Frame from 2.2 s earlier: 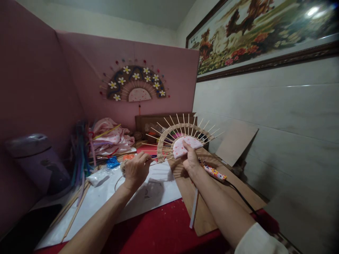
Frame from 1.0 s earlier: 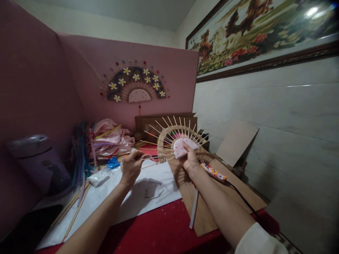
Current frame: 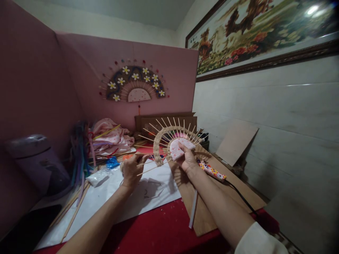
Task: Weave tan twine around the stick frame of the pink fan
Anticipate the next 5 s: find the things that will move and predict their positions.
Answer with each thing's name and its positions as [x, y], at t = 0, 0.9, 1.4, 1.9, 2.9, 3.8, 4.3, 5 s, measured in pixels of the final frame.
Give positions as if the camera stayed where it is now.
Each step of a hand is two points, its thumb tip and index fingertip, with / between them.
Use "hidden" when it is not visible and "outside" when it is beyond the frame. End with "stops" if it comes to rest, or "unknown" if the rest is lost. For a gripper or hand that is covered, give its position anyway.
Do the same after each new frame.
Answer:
pink fan with woven stick frame: [175, 143] [176, 144] [173, 144] [172, 145] [172, 148] [171, 149] [169, 151] [167, 152]
tan twine: [146, 158] [140, 153] [144, 157] [142, 155] [138, 152] [138, 153] [138, 154] [141, 156]
left hand: [147, 156]/[145, 157] [141, 151]/[139, 154] [147, 155]/[145, 158] unknown
right hand: [178, 142]/[180, 143] [177, 145]/[180, 144] [176, 144]/[179, 143] [176, 144]/[177, 143] [174, 147]/[175, 145] [174, 148]/[175, 145] [172, 150]/[173, 147] [170, 151]/[170, 149]

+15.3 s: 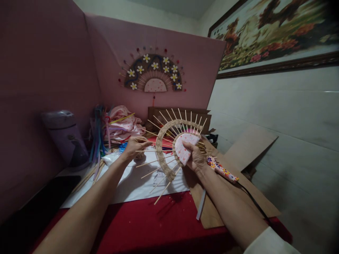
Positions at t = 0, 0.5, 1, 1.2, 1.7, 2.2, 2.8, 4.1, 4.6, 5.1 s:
tan twine: [150, 144] [146, 139] [143, 136] [143, 135] [140, 135] [140, 136] [144, 138] stops
left hand: [154, 143]/[150, 145] [148, 139]/[147, 140] [142, 135]/[141, 136] [141, 135]/[141, 136] [139, 134]/[139, 134] [140, 135]/[139, 136] [143, 136]/[141, 139] [143, 137]/[142, 141] [144, 137]/[144, 139] [145, 138]/[145, 140]

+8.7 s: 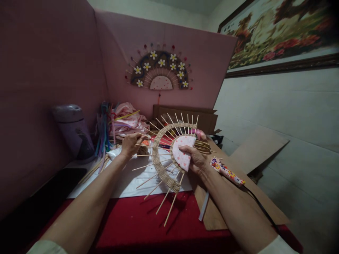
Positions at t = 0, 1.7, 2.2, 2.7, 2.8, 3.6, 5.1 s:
pink fan with woven stick frame: [173, 150] [177, 152] [178, 150] [179, 149] [179, 148] [186, 143] [178, 148]
tan twine: [148, 137] [145, 133] [152, 138] [153, 139] [152, 139] [152, 144] hidden
left hand: [145, 136]/[145, 137] [144, 133]/[140, 138] [155, 136]/[153, 140] [156, 139]/[155, 140] [154, 139]/[155, 140] [150, 145]/[153, 146] unknown
right hand: [180, 148]/[181, 142] [184, 150]/[181, 145] [186, 147]/[189, 139] [186, 146]/[189, 139] [187, 144]/[192, 137] [195, 141]/[197, 135] [187, 146]/[183, 143]

